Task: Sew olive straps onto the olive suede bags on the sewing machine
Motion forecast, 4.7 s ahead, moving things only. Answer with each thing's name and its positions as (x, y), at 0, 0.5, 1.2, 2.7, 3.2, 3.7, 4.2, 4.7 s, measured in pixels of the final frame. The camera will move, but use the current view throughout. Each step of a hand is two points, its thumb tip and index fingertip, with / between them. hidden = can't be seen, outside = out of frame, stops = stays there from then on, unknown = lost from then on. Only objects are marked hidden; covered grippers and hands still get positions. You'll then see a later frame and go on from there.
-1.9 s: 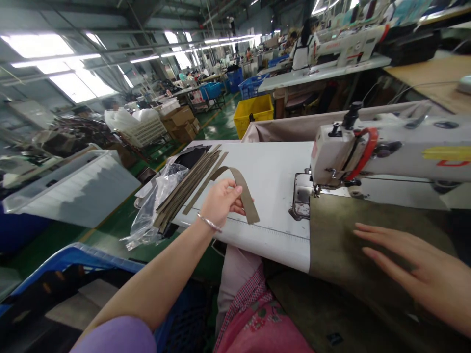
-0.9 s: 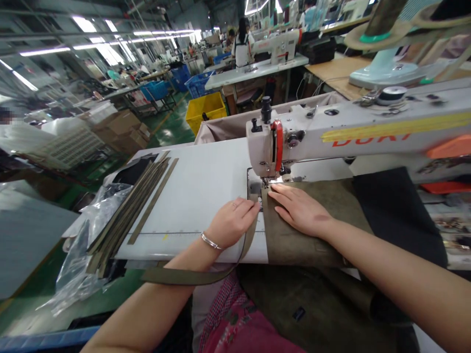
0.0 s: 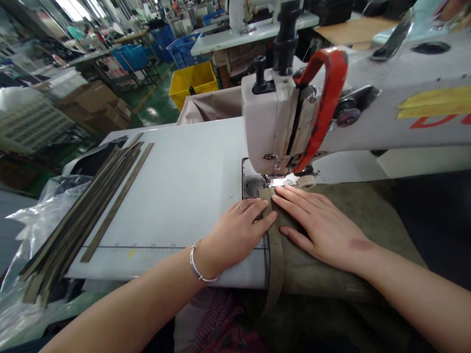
olive strap: (276, 255) (275, 252) (275, 250) (262, 270) (269, 312) outside (286, 345) (285, 325)
olive suede bag with black lining: (335, 250) (334, 252) (329, 252) (334, 250) (354, 298) (374, 310) (357, 292) (359, 287)
left hand: (267, 230)/(277, 214) (266, 226)/(277, 211) (267, 221)/(278, 208) (267, 284)/(266, 271) (288, 339)/(285, 349) outside outside unknown
right hand: (285, 228)/(274, 199) (285, 226)/(274, 197) (285, 222)/(276, 194) outside outside unknown

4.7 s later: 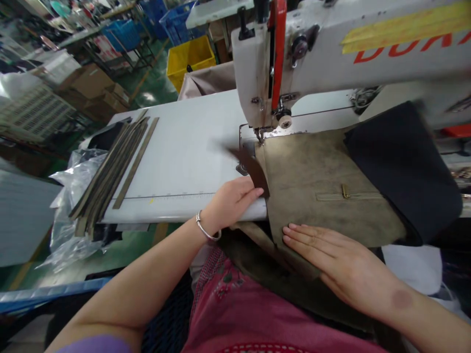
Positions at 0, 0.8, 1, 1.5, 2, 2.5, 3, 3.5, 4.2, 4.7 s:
olive strap: (269, 236) (269, 220) (269, 212) (270, 188) (262, 165) (259, 169) (260, 172) (272, 157) (261, 177) (256, 173)
olive suede bag with black lining: (324, 206) (315, 198) (312, 191) (303, 173) (294, 165) (290, 193) (287, 204) (270, 210) (271, 182) (267, 177)
right hand: (321, 263)/(285, 243) (317, 256)/(282, 237) (313, 240)/(279, 224) (300, 207)/(278, 196) (289, 188)/(274, 179) (291, 191)/(276, 181) (292, 191)/(276, 181) (290, 192)/(277, 179) (279, 180)/(283, 185) (287, 188)/(277, 184)

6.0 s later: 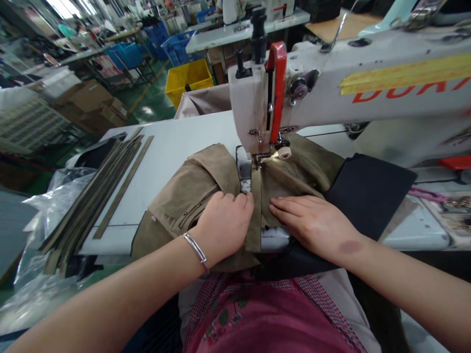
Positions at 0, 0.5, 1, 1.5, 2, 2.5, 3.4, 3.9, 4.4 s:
olive strap: (256, 196) (257, 192) (254, 183) (257, 182) (259, 192) (264, 195) (258, 178) (258, 175) (260, 179)
olive suede bag with black lining: (272, 191) (272, 192) (271, 195) (271, 191) (271, 186) (269, 175) (247, 176) (243, 171) (244, 170)
left hand: (248, 220)/(255, 196) (259, 217)/(265, 208) (262, 196)/(249, 213) (264, 198)/(257, 213) (264, 216)/(269, 208) (261, 196)/(266, 190) (231, 192)/(229, 180) (201, 170)/(204, 178) (261, 192)/(260, 186)
right hand: (286, 222)/(272, 210) (280, 227)/(269, 219) (282, 227)/(270, 217) (282, 227)/(270, 218) (280, 226)/(272, 223) (276, 206)/(270, 205) (263, 190)/(259, 186) (265, 190)/(261, 187) (267, 194)/(267, 189)

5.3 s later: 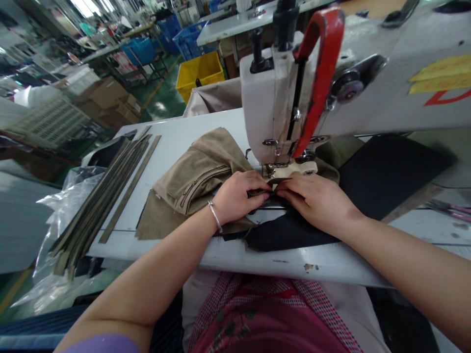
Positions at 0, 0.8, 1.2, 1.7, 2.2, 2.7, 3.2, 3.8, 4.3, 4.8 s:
olive strap: (272, 183) (271, 183) (264, 183) (267, 183) (271, 180) (271, 194) (271, 189) stops
olive suede bag with black lining: (250, 176) (249, 178) (249, 179) (249, 181) (251, 178) (253, 180) (249, 172) (246, 168) stops
left hand: (268, 195)/(273, 193) (273, 189)/(267, 198) (272, 188)/(262, 200) (275, 184)/(258, 200) (279, 189)/(264, 199) (269, 207)/(274, 205) (269, 196)/(273, 195) (268, 187)/(272, 186) stops
right hand: (281, 194)/(278, 193) (275, 195)/(275, 194) (278, 208)/(276, 208) (282, 210)/(278, 210) (284, 212)/(278, 213) (288, 205)/(276, 202) (287, 194)/(276, 193) (288, 186)/(275, 183) stops

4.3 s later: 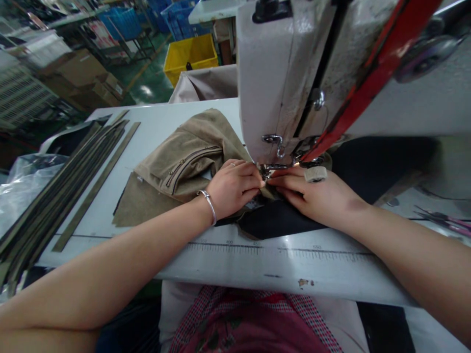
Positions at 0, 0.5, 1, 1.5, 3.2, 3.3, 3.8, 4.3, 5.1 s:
olive strap: (266, 188) (265, 189) (265, 190) (258, 182) (267, 187) stops
olive suede bag with black lining: (237, 165) (238, 165) (237, 164) (231, 162) (230, 230) stops
left hand: (262, 189)/(266, 188) (261, 189)/(266, 189) (249, 193)/(264, 188) (248, 181)/(256, 179) (246, 198)/(265, 187) (247, 199)/(266, 188) (249, 199)/(267, 186) (249, 198)/(267, 186) (250, 195)/(266, 183)
right hand: (285, 188)/(270, 183) (286, 191)/(270, 187) (284, 193)/(271, 186) (267, 190)/(262, 181) (289, 187)/(277, 185) (288, 187)/(277, 185) (288, 187)/(278, 187) (288, 188)/(276, 188) (286, 183)/(275, 182)

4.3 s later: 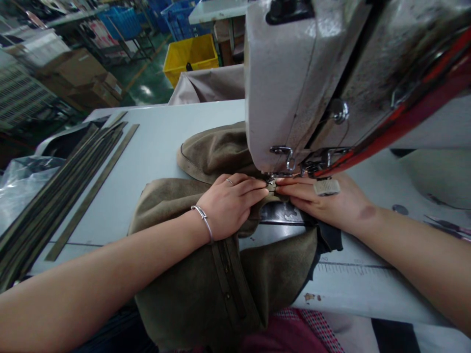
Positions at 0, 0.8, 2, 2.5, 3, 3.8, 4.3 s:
olive suede bag with black lining: (232, 240) (231, 238) (233, 235) (230, 233) (265, 266) (331, 254) (353, 245)
left hand: (252, 205)/(270, 193) (252, 202)/(269, 190) (252, 196)/(267, 188) (250, 193)/(266, 184) (260, 270)/(234, 251) (298, 227)/(304, 205) (254, 234)/(278, 218)
right hand: (292, 195)/(280, 194) (290, 190)/(278, 188) (288, 187)/(279, 184) (298, 193)/(284, 184) (357, 243)/(355, 213) outside/(457, 194) (295, 253)/(275, 239)

